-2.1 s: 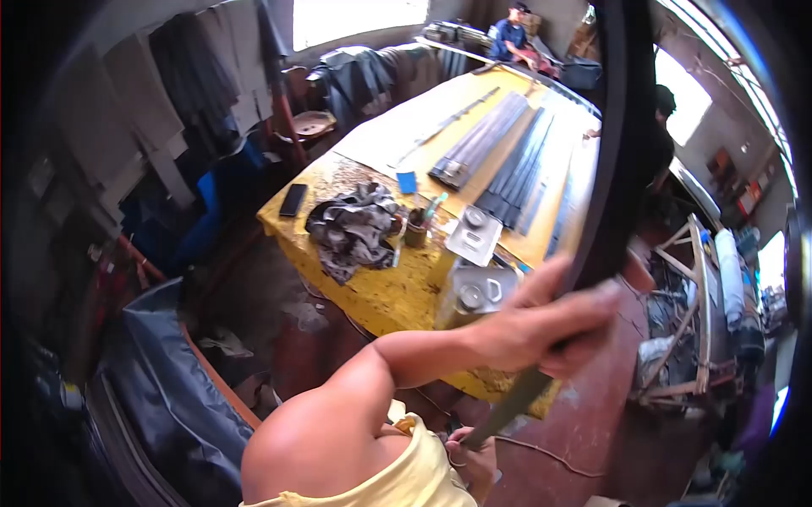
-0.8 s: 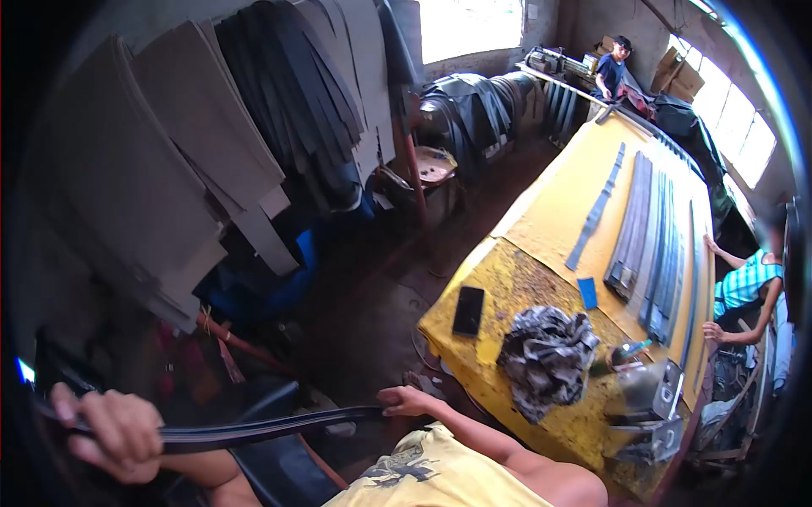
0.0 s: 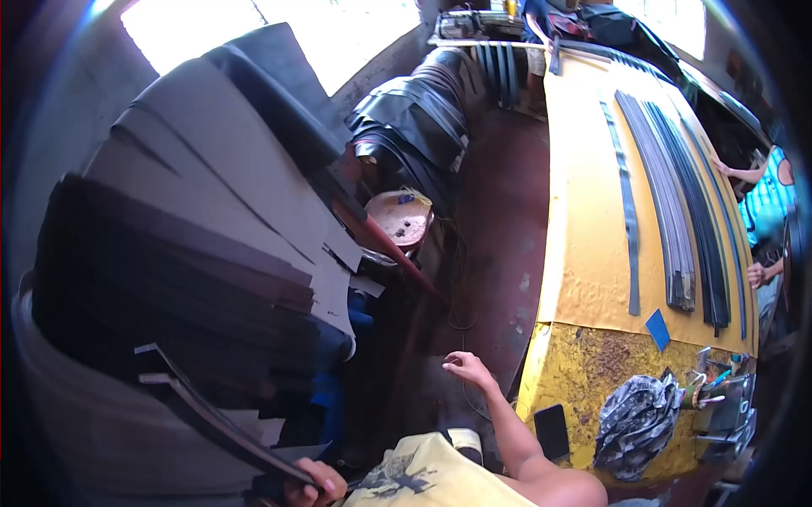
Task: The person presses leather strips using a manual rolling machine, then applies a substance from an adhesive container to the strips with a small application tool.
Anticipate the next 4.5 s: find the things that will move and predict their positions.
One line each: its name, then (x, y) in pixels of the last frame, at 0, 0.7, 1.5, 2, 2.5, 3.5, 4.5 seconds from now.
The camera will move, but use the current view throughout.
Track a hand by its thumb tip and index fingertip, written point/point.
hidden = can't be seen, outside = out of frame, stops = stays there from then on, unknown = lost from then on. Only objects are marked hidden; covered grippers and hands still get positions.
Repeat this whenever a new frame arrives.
bundle of black leather strips: (273, 466) (368, 118) (385, 62) (407, 38) (422, 40) (496, 86) (462, 488)
single black leather strip: hidden (405, 112) (405, 112) (405, 112) (394, 108) (374, 184) (234, 499)
left hand: (305, 495)/(328, 487) (357, 112)/(374, 124) (376, 58)/(384, 63) (406, 34)/(410, 41) (415, 36)/(417, 40) (496, 84)/(480, 89) (452, 481)/(420, 489)
right hand: (443, 366)/(446, 359) (512, 183)/(513, 184) (457, 114)/(461, 115) (391, 78)/(393, 72) (396, 78)/(397, 79) (414, 74)/(405, 84) (191, 438)/(189, 469)

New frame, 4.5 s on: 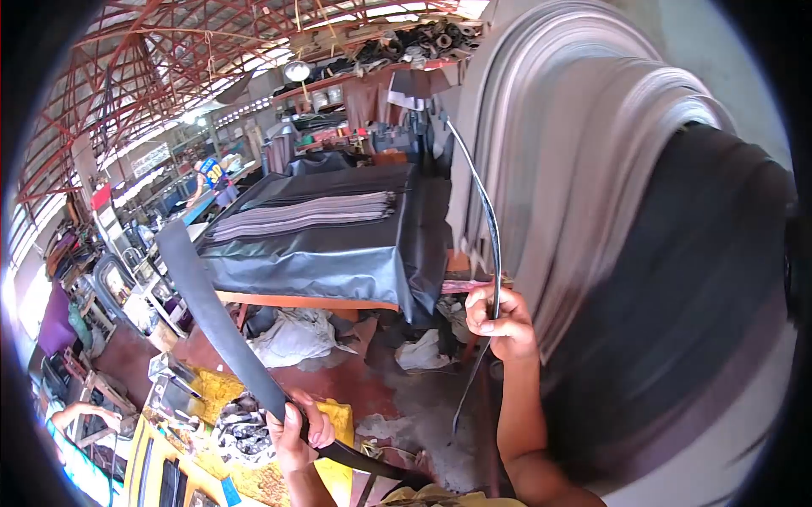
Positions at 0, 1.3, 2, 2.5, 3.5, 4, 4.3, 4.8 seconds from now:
bundle of black leather strips: (279, 406) (212, 287) (154, 263) (117, 283) (57, 350) (50, 369) (48, 382) hidden
single black leather strip: (496, 285) (273, 221) (171, 240) (111, 267) (57, 338) (52, 349) (60, 349) (61, 360)
left hand: (283, 408)/(304, 401) (214, 260)/(218, 262) (156, 258)/(160, 260) (119, 279)/(123, 279) (85, 374)/(85, 376) (71, 426)/(70, 427) unknown
right hand: (487, 327)/(469, 304) (245, 205)/(239, 202) (152, 228)/(149, 224) (100, 257)/(96, 254) (36, 310)/(37, 308) (35, 306)/(36, 301) (46, 318)/(47, 312) (49, 345)/(51, 343)

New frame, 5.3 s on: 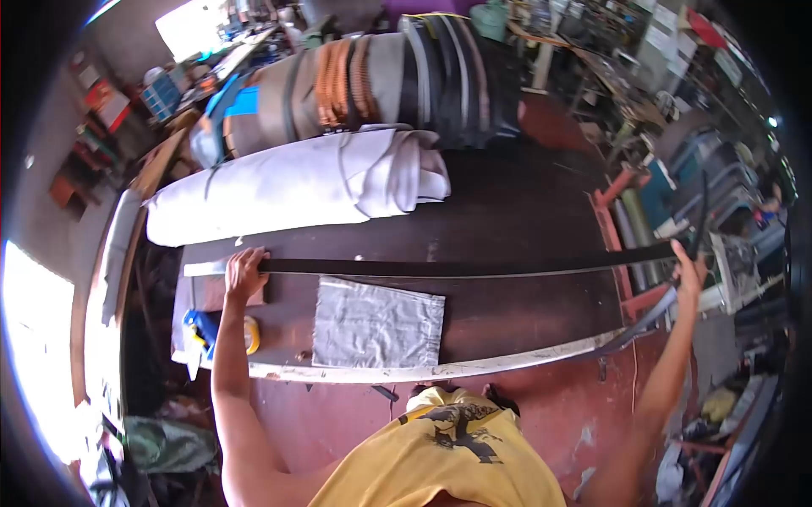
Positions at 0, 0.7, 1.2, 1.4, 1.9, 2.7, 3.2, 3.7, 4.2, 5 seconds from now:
bundle of black leather strips: (444, 269) (422, 265) (422, 265) (422, 265) (422, 265) (422, 265) hidden hidden hidden hidden
single black leather strip: (666, 298) (634, 277) (595, 254) (573, 243) (596, 282) (591, 269) (594, 268) (599, 268) (608, 265) (609, 267)
metal crank handle of the rolling machine: (601, 365) (601, 365) (601, 365) (601, 365) (601, 365) (604, 352) (685, 330) (612, 354) (647, 343) (619, 351)

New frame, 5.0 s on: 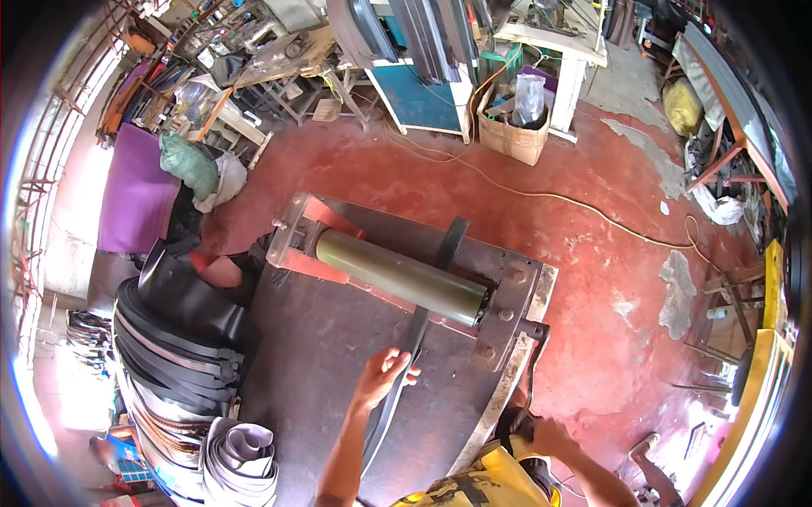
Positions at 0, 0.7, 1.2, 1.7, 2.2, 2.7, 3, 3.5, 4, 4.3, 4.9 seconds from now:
single black leather strip: (400, 378) (390, 386) (384, 385) (389, 383) (392, 385) (399, 373) (402, 367) (406, 349) (408, 337) (407, 337) (416, 336)
metal crank handle of the rolling machine: (530, 380) (581, 283) (591, 298) (587, 292) (580, 283) (531, 375) (545, 391) (536, 348) (554, 304) (551, 390) (539, 395)
left hand: (407, 354)/(408, 361) (405, 345)/(411, 351) (408, 311)/(417, 314) (411, 309)/(418, 313) (413, 326)/(419, 330) (415, 330)/(419, 332) (416, 333)/(420, 334) (408, 347)/(411, 351) (396, 370)/(400, 371) (391, 385)/(394, 386) (381, 335)/(373, 322)
right hand: (523, 440)/(535, 434) (615, 242)/(612, 228) (645, 264)/(642, 248) (638, 250)/(633, 233) (606, 255)/(601, 244) (523, 428)/(527, 416) (559, 467)/(567, 453) (541, 362)/(547, 356) (572, 304)/(569, 295) (570, 461)/(576, 446) (544, 462)/(546, 450)

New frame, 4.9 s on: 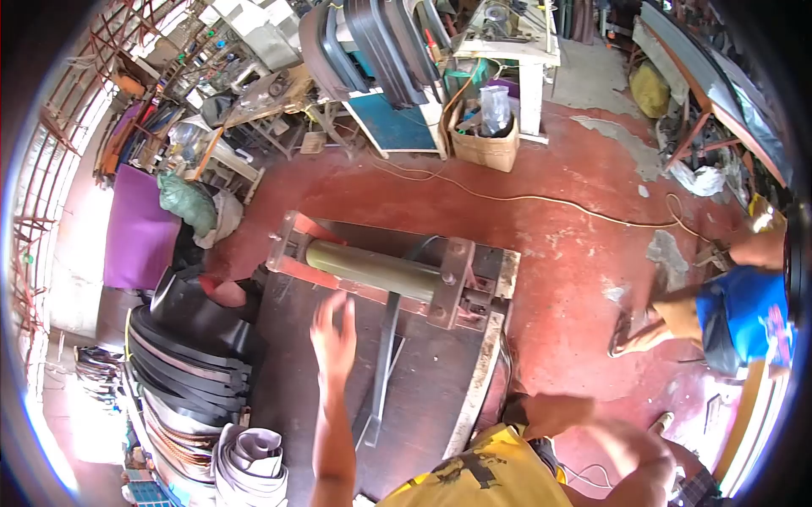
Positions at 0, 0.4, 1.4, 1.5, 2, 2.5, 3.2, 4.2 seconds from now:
single black leather strip: (391, 317) (420, 242) (428, 198) (430, 178) (331, 140) outside outside outside
metal crank handle of the rolling machine: (507, 361) (514, 307) (507, 367) (512, 359) (514, 321) (513, 365) stops
left hand: (356, 309)/(348, 300) (425, 254)/(405, 251) (432, 205)/(422, 210) (429, 189)/(420, 191) (329, 173)/(315, 155) outside outside outside
right hand: (522, 425)/(526, 416) (532, 306)/(534, 302) (519, 423)/(516, 411) (544, 407)/(538, 394) (519, 334)/(520, 326) (396, 408)/(382, 409) outside/(307, 494) outside

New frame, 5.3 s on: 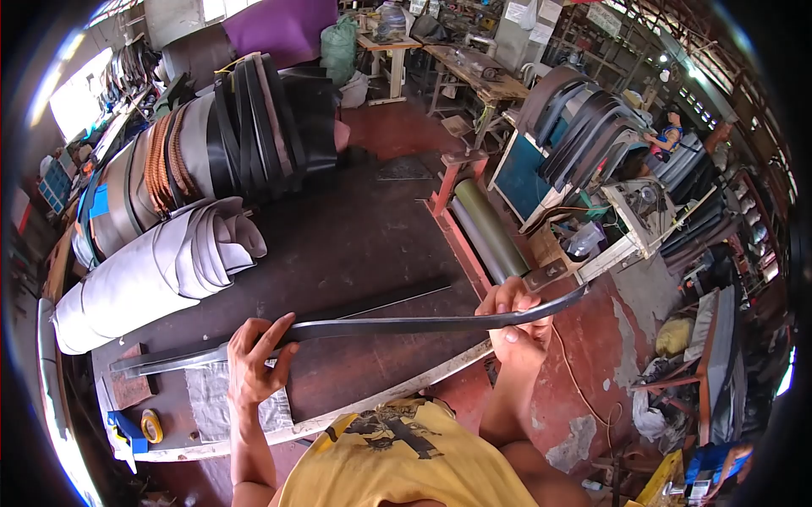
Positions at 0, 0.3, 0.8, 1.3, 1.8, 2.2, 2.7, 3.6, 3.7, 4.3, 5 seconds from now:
single black leather strip: (362, 326) (358, 317) (336, 315) (348, 332) (344, 379) (337, 392) (335, 390) (378, 334) (387, 337) (338, 368) (328, 370)
left hand: (299, 346)/(288, 316) (294, 343)/(289, 314) (284, 335)/(282, 311) (324, 358)/(324, 321) (399, 289)/(412, 319) (386, 281)/(412, 315) (385, 281)/(409, 312) (425, 305)/(425, 302) (433, 312)/(430, 307) (441, 325)/(448, 309) (452, 326)/(454, 308)
right hand: (502, 337)/(522, 301) (501, 311)/(507, 273) (499, 302)/(496, 271) (497, 313)/(509, 276) (453, 319)/(451, 246) (428, 298)/(441, 233) (426, 296)/(441, 232) (461, 292)/(481, 234) (469, 289)/(485, 238) (482, 305)/(492, 250) (476, 311)/(492, 261)

